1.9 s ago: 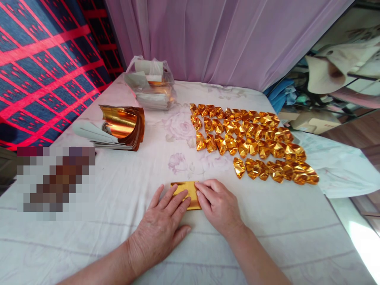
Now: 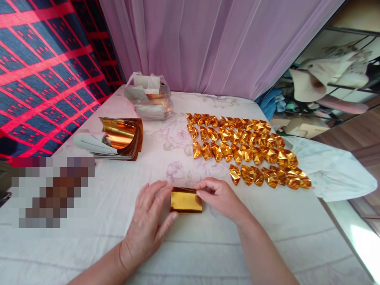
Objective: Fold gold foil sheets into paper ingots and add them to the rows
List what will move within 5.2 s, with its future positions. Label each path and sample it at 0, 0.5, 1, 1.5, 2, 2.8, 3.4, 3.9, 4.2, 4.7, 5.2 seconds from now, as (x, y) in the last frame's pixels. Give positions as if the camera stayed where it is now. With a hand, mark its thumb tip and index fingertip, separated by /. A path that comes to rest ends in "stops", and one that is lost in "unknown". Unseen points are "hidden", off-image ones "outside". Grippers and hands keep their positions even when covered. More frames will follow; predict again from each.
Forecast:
gold foil sheet: (186, 200) (177, 207) (178, 208) (180, 208) (183, 207) (183, 205) stops
left hand: (172, 212)/(173, 190) (165, 197)/(164, 201) (166, 197)/(164, 201) (167, 197)/(165, 202) (168, 195)/(166, 201) (169, 195)/(174, 195) (175, 205)/(177, 194) (176, 207)/(177, 194) (176, 207)/(177, 194) (179, 212)/(177, 195) (178, 210)/(177, 194)
right hand: (199, 193)/(192, 193) (192, 200)/(186, 199) (192, 197)/(189, 201) (194, 196)/(191, 201) (195, 194)/(190, 199) (196, 193)/(194, 197) (199, 192)/(194, 193) (191, 203)/(191, 201) (186, 208)/(190, 200) (192, 213)/(191, 204) (204, 215)/(188, 203)

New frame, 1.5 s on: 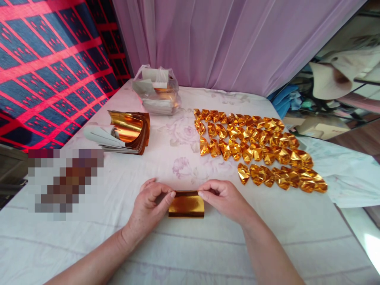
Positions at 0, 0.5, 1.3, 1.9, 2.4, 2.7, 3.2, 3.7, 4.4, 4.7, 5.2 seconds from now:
gold foil sheet: (186, 204) (188, 204) (188, 201) (192, 200) (190, 200) (189, 199) (190, 200) (191, 200) (190, 198) stops
left hand: (173, 193)/(171, 197) (174, 191)/(172, 196) (175, 191)/(179, 191) (180, 201)/(183, 190) (182, 203)/(183, 190) (181, 203)/(183, 190) (184, 208)/(182, 191) (183, 206)/(183, 190) (184, 205)/(182, 190) (192, 207)/(183, 191) (184, 206)/(182, 189)
right hand: (200, 193)/(197, 198) (201, 192)/(196, 196) (201, 190)/(200, 195) (205, 189)/(200, 191) (196, 200)/(197, 197) (191, 205)/(196, 197) (197, 210)/(197, 200) (210, 213)/(194, 200) (198, 203)/(193, 205) (198, 202)/(193, 199) (197, 201)/(193, 198)

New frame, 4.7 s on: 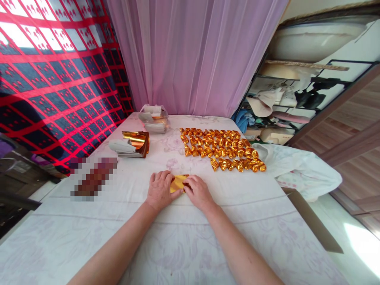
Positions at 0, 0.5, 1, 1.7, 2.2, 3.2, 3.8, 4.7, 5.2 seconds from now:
left hand: (181, 189)/(175, 179) (176, 190)/(174, 179) (171, 191)/(174, 178) (172, 189)/(175, 178) (175, 201)/(180, 189) (175, 207)/(183, 194) (173, 206)/(180, 195) (180, 197)/(180, 187) (180, 199)/(180, 187)
right hand: (185, 186)/(182, 185) (185, 186)/(182, 184) (183, 189)/(177, 183) (177, 194)/(183, 177) (177, 194)/(183, 177) (188, 211)/(189, 193) (189, 208)/(189, 192) (191, 205)/(190, 193) (192, 200)/(189, 195)

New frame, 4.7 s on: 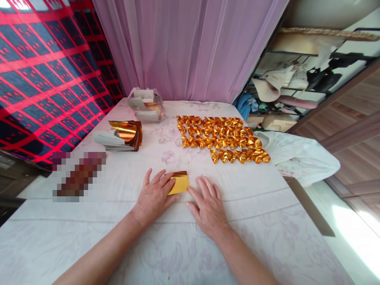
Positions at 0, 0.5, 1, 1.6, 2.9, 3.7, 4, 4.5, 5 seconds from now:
left hand: (177, 194)/(177, 182) (177, 195)/(177, 182) (174, 193)/(175, 183) (170, 188)/(169, 190) (170, 186)/(167, 191) (178, 194)/(182, 190) (186, 207)/(187, 193) (189, 212)/(186, 194) (188, 214)/(187, 195)
right hand: (189, 201)/(188, 189) (190, 196)/(187, 190) (189, 192)/(186, 189) (191, 187)/(190, 191) stops

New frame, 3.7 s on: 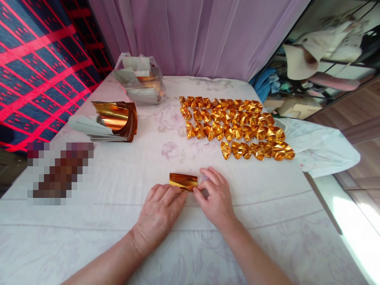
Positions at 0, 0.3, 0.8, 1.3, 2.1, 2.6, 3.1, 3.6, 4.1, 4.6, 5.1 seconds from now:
left hand: (182, 198)/(187, 192) (191, 213)/(191, 195) (194, 218)/(190, 195) (193, 219)/(191, 195) (192, 217)/(191, 195) (192, 217)/(192, 194) (191, 215)/(191, 195) (191, 213)/(191, 193) (191, 214)/(191, 193) (191, 214)/(190, 193) (185, 212)/(184, 193)
right hand: (197, 186)/(199, 192) (198, 186)/(199, 191) (197, 186)/(199, 191) (197, 186)/(199, 192) (197, 186)/(198, 188) (193, 187)/(195, 187) (201, 188)/(196, 187) (205, 184)/(199, 180) (196, 186)/(191, 186) stops

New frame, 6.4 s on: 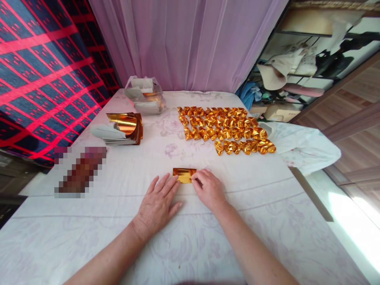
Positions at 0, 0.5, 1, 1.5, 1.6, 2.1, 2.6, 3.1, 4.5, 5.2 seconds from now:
gold foil sheet: (185, 176) (184, 175) (183, 174) (183, 174) (183, 174) (183, 174) (182, 175) (183, 180) (186, 189) (186, 183)
left hand: (180, 201)/(180, 182) (180, 200)/(180, 182) (180, 199)/(179, 182) (183, 198)/(183, 181) (182, 198)/(182, 182) (172, 197)/(174, 183) (173, 178)/(172, 173) (171, 180)/(172, 181) (175, 186)/(174, 184) (171, 180)/(172, 164)
right hand: (196, 179)/(191, 180) (185, 190)/(179, 181) (197, 190)/(192, 181) (186, 191)/(185, 176) (188, 190)/(187, 176) (193, 189)/(192, 176) (194, 189)/(192, 176) (195, 179)/(193, 169) (195, 179)/(194, 181) (197, 175)/(193, 175)

